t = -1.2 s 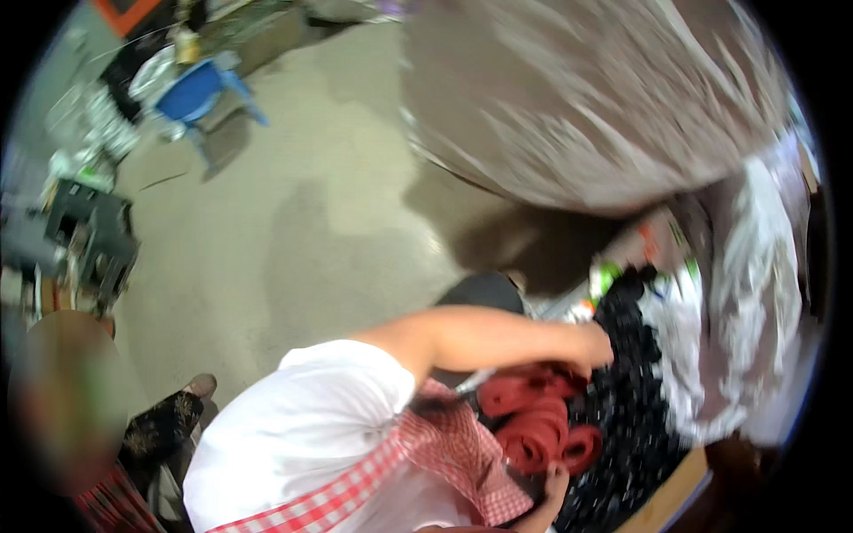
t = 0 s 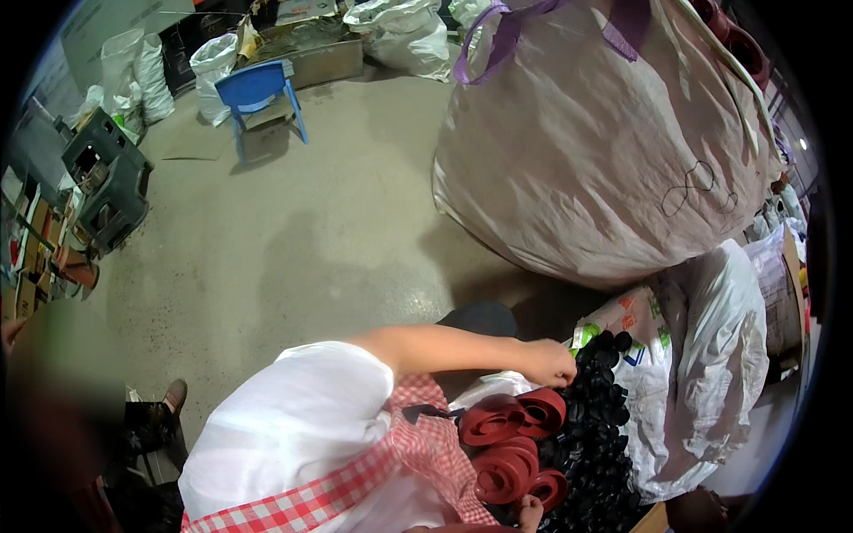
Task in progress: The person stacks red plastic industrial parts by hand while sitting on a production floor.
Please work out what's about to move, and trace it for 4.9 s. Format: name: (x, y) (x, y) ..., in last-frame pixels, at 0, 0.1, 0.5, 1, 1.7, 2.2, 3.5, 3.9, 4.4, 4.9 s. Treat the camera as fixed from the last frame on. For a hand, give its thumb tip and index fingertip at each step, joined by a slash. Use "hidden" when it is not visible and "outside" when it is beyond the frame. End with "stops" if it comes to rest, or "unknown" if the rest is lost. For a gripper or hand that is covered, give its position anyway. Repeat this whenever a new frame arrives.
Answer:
left hand: (560, 390)/(563, 382) (561, 359)/(556, 353) (514, 342)/(513, 325) (514, 335)/(513, 321) (438, 392)/(468, 372) (410, 400)/(427, 393) unknown
right hand: (527, 495)/(524, 497) (528, 494)/(526, 496) (531, 489)/(527, 492) (532, 486)/(530, 488) (528, 486)/(528, 486) (526, 490)/(526, 490) (504, 497)/(507, 496) (533, 485)/(539, 481) (529, 486)/(536, 485) (546, 498)/(549, 501)

